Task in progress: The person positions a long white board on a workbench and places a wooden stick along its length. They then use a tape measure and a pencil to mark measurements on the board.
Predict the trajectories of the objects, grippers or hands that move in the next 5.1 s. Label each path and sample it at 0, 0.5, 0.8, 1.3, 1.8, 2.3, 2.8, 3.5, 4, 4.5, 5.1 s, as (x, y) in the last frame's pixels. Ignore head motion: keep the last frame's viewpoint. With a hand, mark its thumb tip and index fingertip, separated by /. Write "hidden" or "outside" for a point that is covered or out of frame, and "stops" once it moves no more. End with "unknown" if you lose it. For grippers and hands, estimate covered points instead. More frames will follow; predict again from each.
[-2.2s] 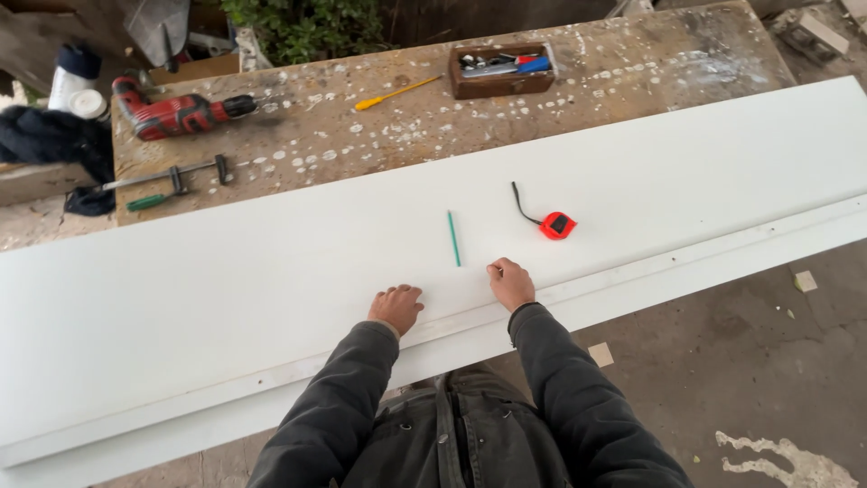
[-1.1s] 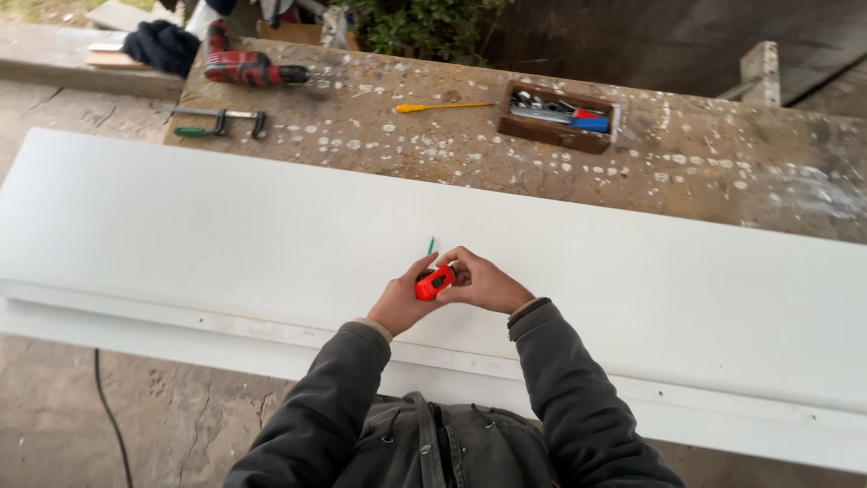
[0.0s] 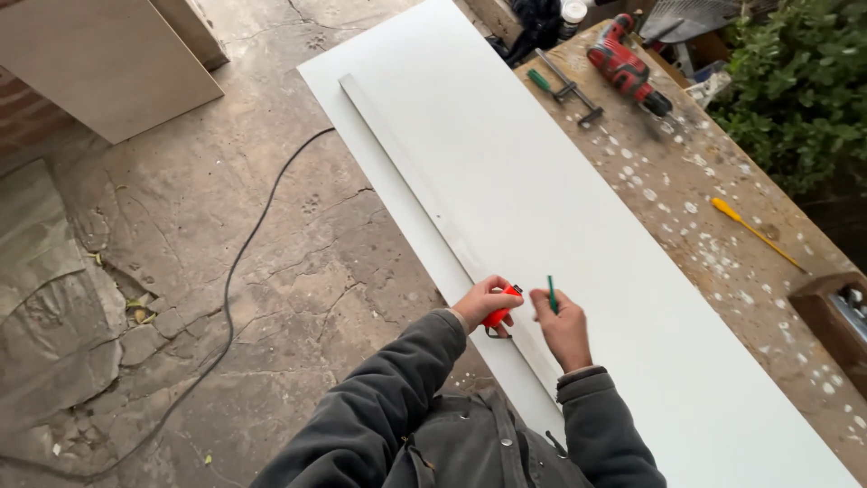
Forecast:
red tape measure: (501, 309) (398, 271) (389, 258) (381, 259) (390, 243) (364, 183) (369, 178) (376, 159) (360, 128) (328, 89) (313, 80)
green pencil: (553, 296) (441, 255) (437, 234) (457, 197) (495, 234) (501, 213) (497, 223) (492, 201) (436, 147) (374, 93) (370, 76)
left hand: (517, 295)/(512, 291) (422, 271)/(425, 258) (408, 249)/(414, 259) (409, 247)/(413, 252) (407, 227)/(409, 232) (387, 173)/(389, 178) (390, 170)/(393, 175) (396, 152)/(397, 159) (382, 128)/(384, 135) (357, 97)/(359, 106) (342, 89)/(341, 98)
right hand: (540, 291)/(539, 297) (422, 264)/(425, 267) (414, 245)/(422, 246) (439, 201)/(437, 205) (498, 242)/(502, 226) (499, 218)/(510, 200) (496, 228)/(509, 212) (491, 206)/(502, 191) (440, 152)/(443, 136) (392, 98)/(380, 76) (387, 82)/(380, 58)

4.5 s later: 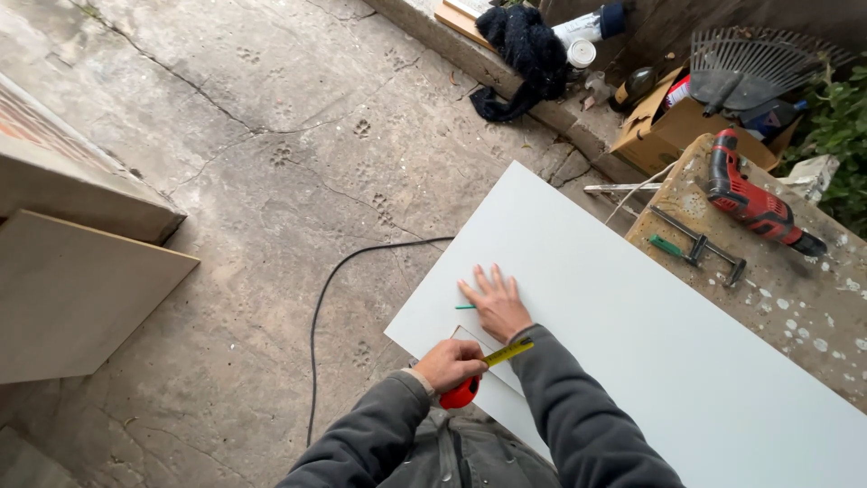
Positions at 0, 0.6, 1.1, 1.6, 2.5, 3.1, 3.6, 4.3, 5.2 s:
red tape measure: (459, 393) (430, 381) (434, 379) (450, 379) outside outside outside outside outside
green pencil: (466, 308) (448, 280) (437, 298) (444, 314) outside outside outside outside outside
left hand: (482, 366)/(482, 366) (452, 353)/(451, 358) (456, 353)/(455, 359) (478, 355)/(477, 362) outside outside outside outside outside
right hand: (488, 303)/(461, 278) (470, 279)/(449, 250) (457, 298)/(437, 269) (454, 316)/(451, 290) outside outside outside outside outside

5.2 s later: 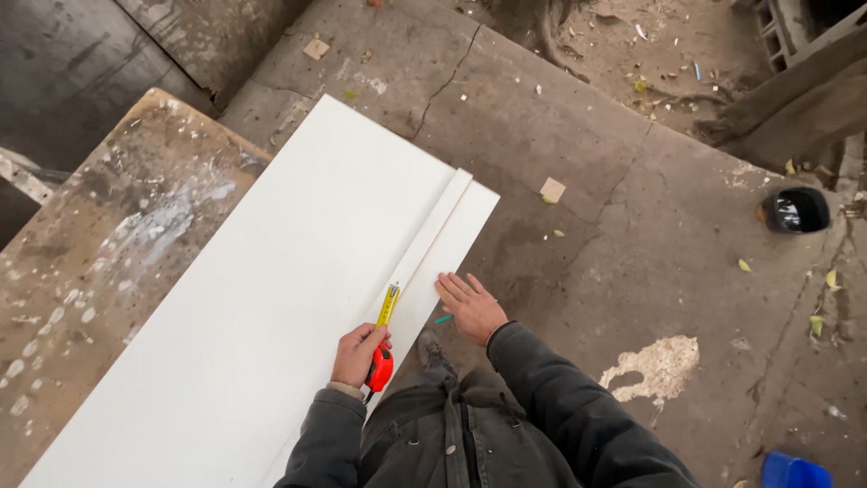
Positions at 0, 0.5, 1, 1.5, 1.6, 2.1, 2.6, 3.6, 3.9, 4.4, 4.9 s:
red tape measure: (379, 367) (456, 283) (476, 269) (483, 284) (484, 283) (495, 277) (470, 251) (477, 182) (492, 170) (484, 174) (480, 176)
green pencil: (444, 319) (508, 236) (523, 207) (490, 181) (483, 184) (496, 169) (487, 151) (464, 102) (459, 102) (438, 111) (436, 116)
left hand: (380, 330)/(387, 341) (449, 258)/(453, 268) (457, 246)/(463, 257) (454, 269)/(463, 278) (455, 268)/(464, 276) (464, 266)/(474, 274) (448, 242)/(458, 250) (456, 194)/(468, 198) (465, 186)/(477, 188) (457, 190)/(467, 191) (449, 189)/(459, 190)
right hand: (445, 310)/(437, 283) (510, 228)/(505, 203) (514, 207)/(509, 210) (482, 188)/(484, 201) (476, 188)/(491, 202) (486, 181)/(492, 191) (473, 165)/(483, 176) (455, 117)/(461, 129) (450, 117)/(456, 127) (440, 130)/(443, 136) (435, 133)/(436, 140)

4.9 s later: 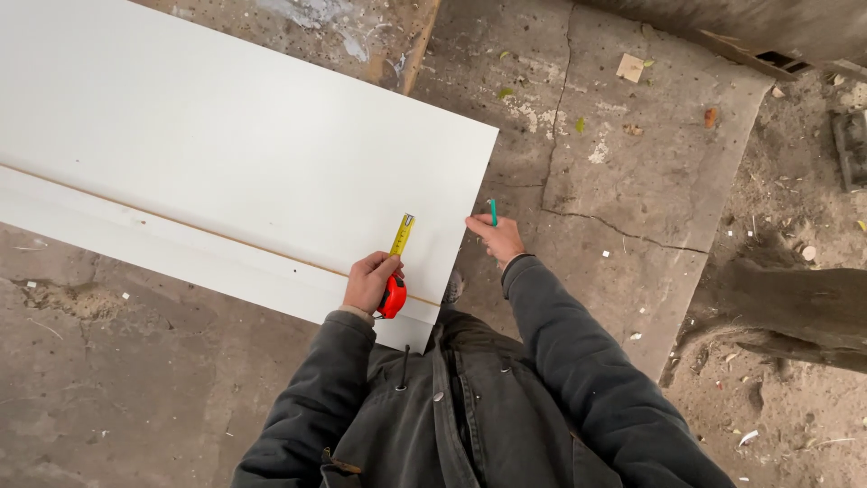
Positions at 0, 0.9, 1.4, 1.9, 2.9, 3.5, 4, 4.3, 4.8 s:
red tape measure: (393, 297) (361, 299) (257, 280) (164, 247) (217, 62) stops
green pencil: (493, 213) (486, 218) (270, 267) (175, 244) (271, 202) (233, 192) (221, 180) (241, 180) (223, 183)
long white wooden strip: (217, 245) (217, 245) (217, 245) (217, 245) outside outside outside outside outside
left hand: (395, 258)/(401, 268) (363, 257)/(371, 264) (263, 245)/(277, 240) (175, 225)/(191, 222) (91, 110)/(89, 136) (54, 95)/(97, 104) (72, 114)/(54, 113) (101, 142)/(76, 94) (99, 136)/(88, 102)
right hand: (469, 218)/(470, 220) (460, 222)/(464, 226) (239, 278)/(256, 237) (144, 270)/(164, 215) (271, 215)/(271, 176) (231, 194)/(221, 153) (208, 188)/(231, 165) (227, 191)/(250, 167) (210, 193)/(234, 172)

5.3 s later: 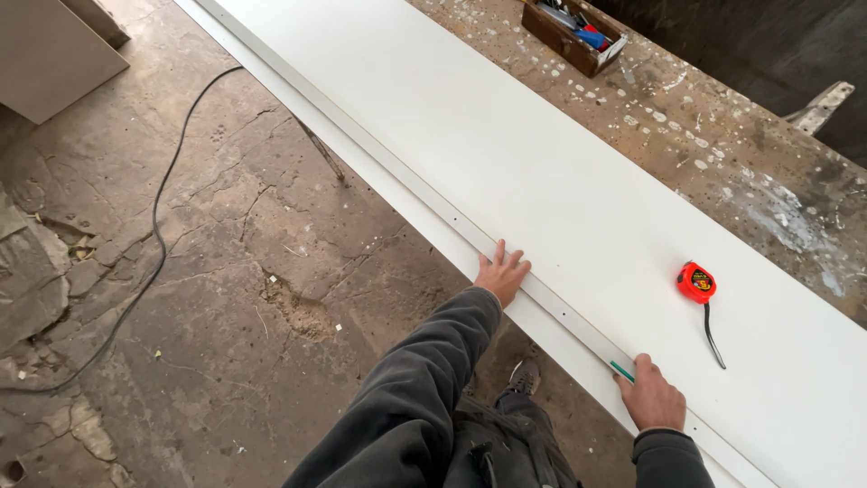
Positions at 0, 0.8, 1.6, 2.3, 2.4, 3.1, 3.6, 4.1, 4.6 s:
green pencil: (622, 371) (629, 378) (632, 393) (628, 383) (630, 379) (636, 387) (669, 387) (701, 426) outside
long white wooden strip: (433, 201) (437, 193) (446, 201) (448, 201) (448, 199) (459, 221) (510, 259) (535, 284) (515, 286)
left hand: (514, 281)/(525, 264) (527, 288)/(538, 254) (478, 263)/(439, 254) (479, 268)/(466, 259) (489, 266)/(464, 262) (537, 305)/(537, 276) (544, 308)/(559, 289) (557, 323)/(569, 298) (559, 336)/(569, 312)
right hand: (614, 377)/(638, 372) (627, 379)/(636, 351) (607, 402)/(659, 366) (602, 396)/(653, 361) (604, 395)/(655, 360) (624, 393)/(658, 376) (657, 397)/(698, 388) (696, 428)/(732, 428) outside

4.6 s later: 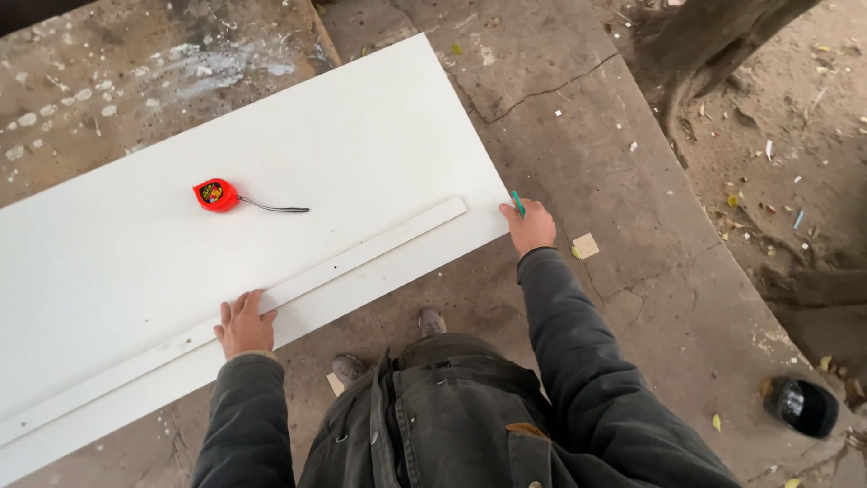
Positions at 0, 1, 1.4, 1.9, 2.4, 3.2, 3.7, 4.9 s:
green pencil: (519, 205) (526, 178) (528, 174) (532, 171) (535, 168) (502, 100) (458, 119) (471, 120)
long white wooden strip: (196, 338) (238, 317) (247, 315) (246, 315) (248, 314) (307, 292) (261, 326) (358, 229)
left hand: (274, 312)/(257, 291) (313, 295)/(299, 273) (324, 292)/(309, 271) (327, 290)/(314, 269) (331, 292)/(317, 268) (478, 229)/(442, 208) (499, 222)/(467, 220) (520, 217)/(484, 217)
right hand: (502, 206)/(514, 200) (509, 187)/(517, 188) (511, 188)/(519, 188) (517, 187)/(523, 185) (522, 176)/(533, 182) (490, 125)/(488, 123) (464, 145)/(462, 145) (483, 139)/(476, 141)

